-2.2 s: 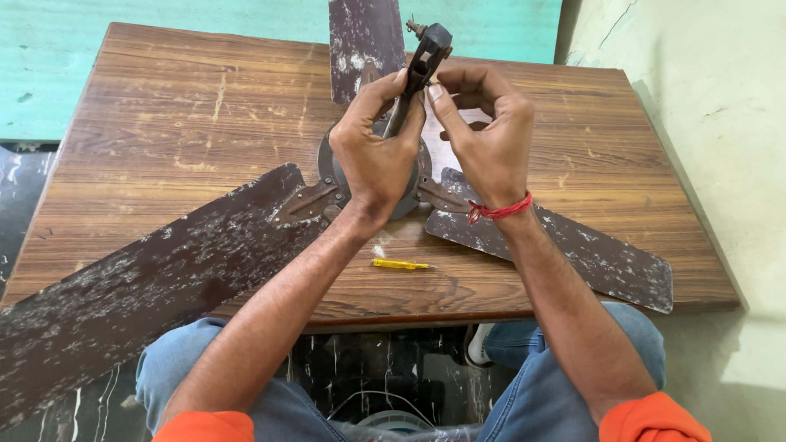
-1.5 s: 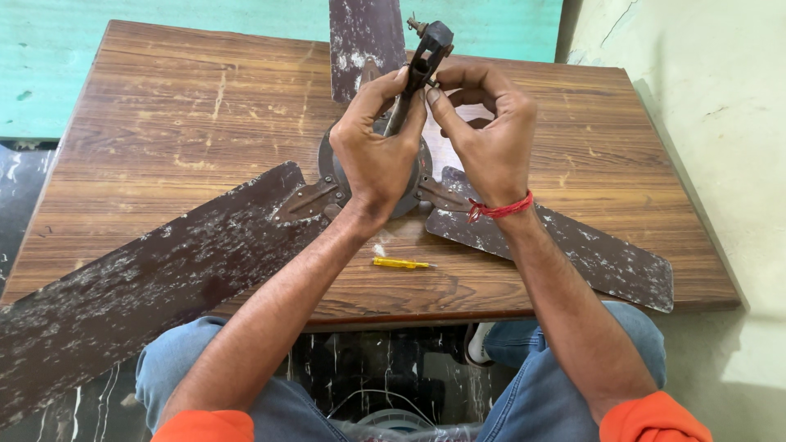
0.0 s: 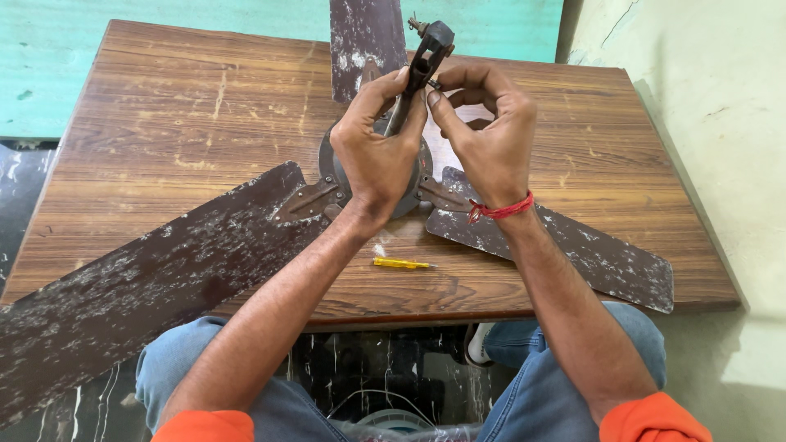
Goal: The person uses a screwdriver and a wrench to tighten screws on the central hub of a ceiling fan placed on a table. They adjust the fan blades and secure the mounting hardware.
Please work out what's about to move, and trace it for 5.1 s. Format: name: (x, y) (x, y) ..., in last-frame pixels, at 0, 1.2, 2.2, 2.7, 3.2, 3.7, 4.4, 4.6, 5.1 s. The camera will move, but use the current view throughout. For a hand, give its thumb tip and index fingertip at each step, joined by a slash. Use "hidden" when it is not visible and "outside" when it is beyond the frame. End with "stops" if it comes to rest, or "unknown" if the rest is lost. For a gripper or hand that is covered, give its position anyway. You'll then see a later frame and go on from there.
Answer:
small metal bolt: (435, 85) (433, 82) (436, 83) (436, 84) (435, 83) (436, 85) (463, 86) hidden hidden
left hand: (420, 94)/(412, 74) (417, 93)/(408, 71) (418, 94)/(406, 67) (419, 94)/(407, 68) (418, 93)/(408, 66) (418, 92)/(407, 69) (416, 95)/(407, 69) (420, 95)/(409, 65) (418, 93)/(408, 59)
right hand: (434, 96)/(441, 80) (437, 90)/(440, 76) (436, 95)/(444, 80) (435, 95)/(445, 82) (434, 95)/(446, 83) (432, 96)/(444, 83) (466, 86)/(453, 73) (434, 87)/(442, 58) (425, 82)/(429, 56)

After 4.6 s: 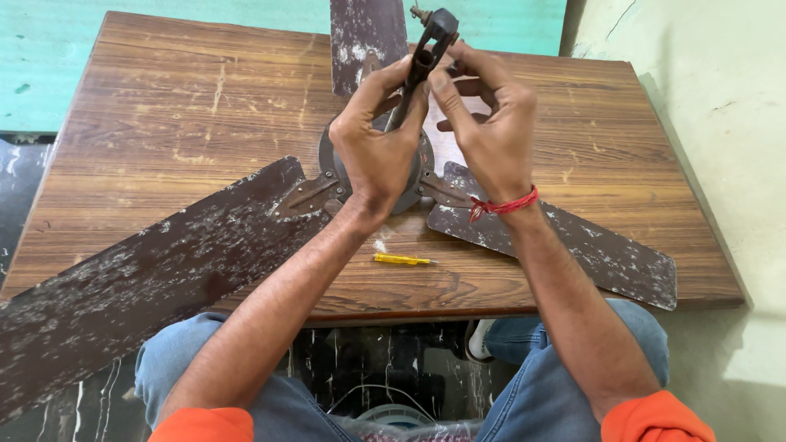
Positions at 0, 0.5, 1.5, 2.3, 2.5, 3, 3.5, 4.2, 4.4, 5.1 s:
brown three-blade ceiling fan: (378, 161) (378, 161) (376, 165) (378, 160) (377, 160) (378, 154) (378, 156) (363, 157) stops
black metal shackle clamp: (435, 37) (437, 36) (441, 37) (442, 88) (439, 160) (375, 278) (371, 279) (364, 281) (366, 281) (360, 275)
left hand: (423, 90)/(411, 58) (421, 87)/(410, 52) (427, 84)/(415, 40) (415, 69)/(406, 18) (416, 66)/(401, 19) (412, 86)/(375, 46) (390, 130)/(362, 83) (375, 262)/(363, 232) (367, 291)/(360, 258) (359, 289)/(355, 258)
right hand: (437, 81)/(445, 52) (428, 76)/(432, 49) (436, 66)/(438, 39) (460, 114)/(455, 107) (451, 184)/(449, 170) (390, 293)/(390, 277) (391, 289)/(374, 274) (396, 282)/(398, 268) (398, 284)/(398, 270) (408, 262)/(404, 246)

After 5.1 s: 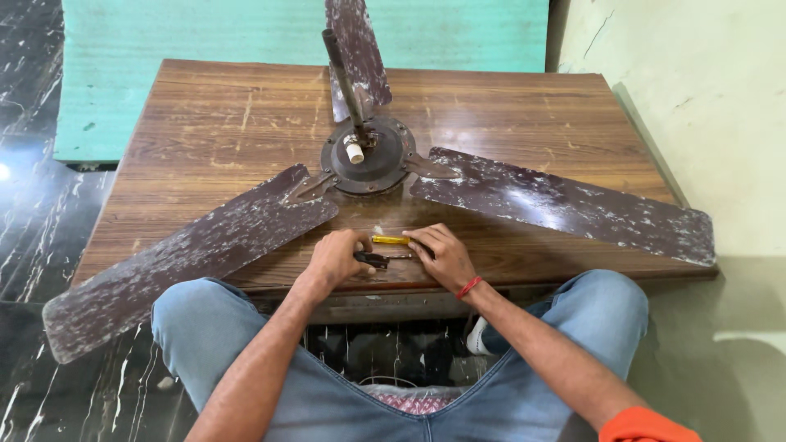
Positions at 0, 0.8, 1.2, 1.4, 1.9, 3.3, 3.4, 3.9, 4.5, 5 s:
yellow screwdriver: (395, 239) (399, 241) (399, 237) (400, 238) (399, 238) (456, 175) (457, 173) (444, 171) (433, 137) (425, 142)
left hand: (371, 274)/(368, 248) (376, 273)/(366, 251) (379, 266)/(366, 245) (378, 266)/(366, 244) (381, 267)/(367, 243) (305, 214)/(308, 210) (300, 213)/(303, 209) (304, 213)/(295, 205) (311, 215)/(298, 206) (310, 216)/(303, 210)
right hand: (411, 246)/(407, 232) (417, 244)/(409, 231) (419, 245)/(412, 230) (420, 244)/(413, 229) (419, 244)/(412, 228) (450, 179)/(455, 170) (450, 176)/(457, 168) (441, 176)/(462, 136) (430, 137)/(435, 112) (427, 137)/(431, 121)

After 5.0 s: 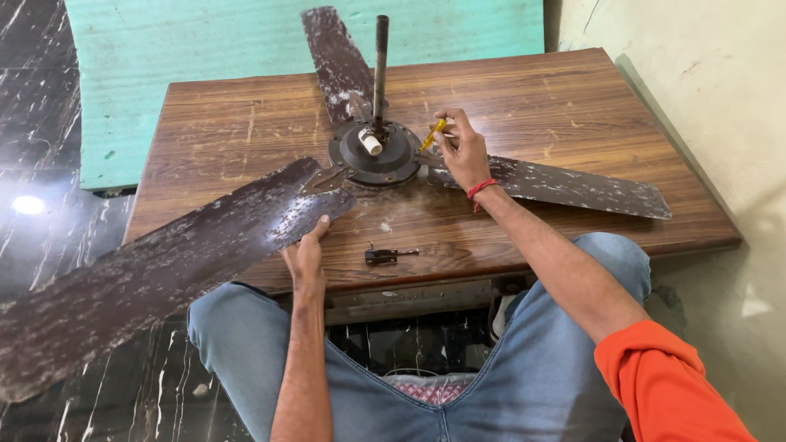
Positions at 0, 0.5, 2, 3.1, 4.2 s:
left hand: (326, 220)/(319, 215) (325, 219)/(313, 211) (326, 222)/(313, 214) (335, 230)/(331, 226) (334, 224)/(338, 223)
right hand: (435, 132)/(438, 115) (433, 135)/(433, 117) (421, 134)/(421, 120) (419, 129)/(418, 113) (421, 127)/(418, 117)

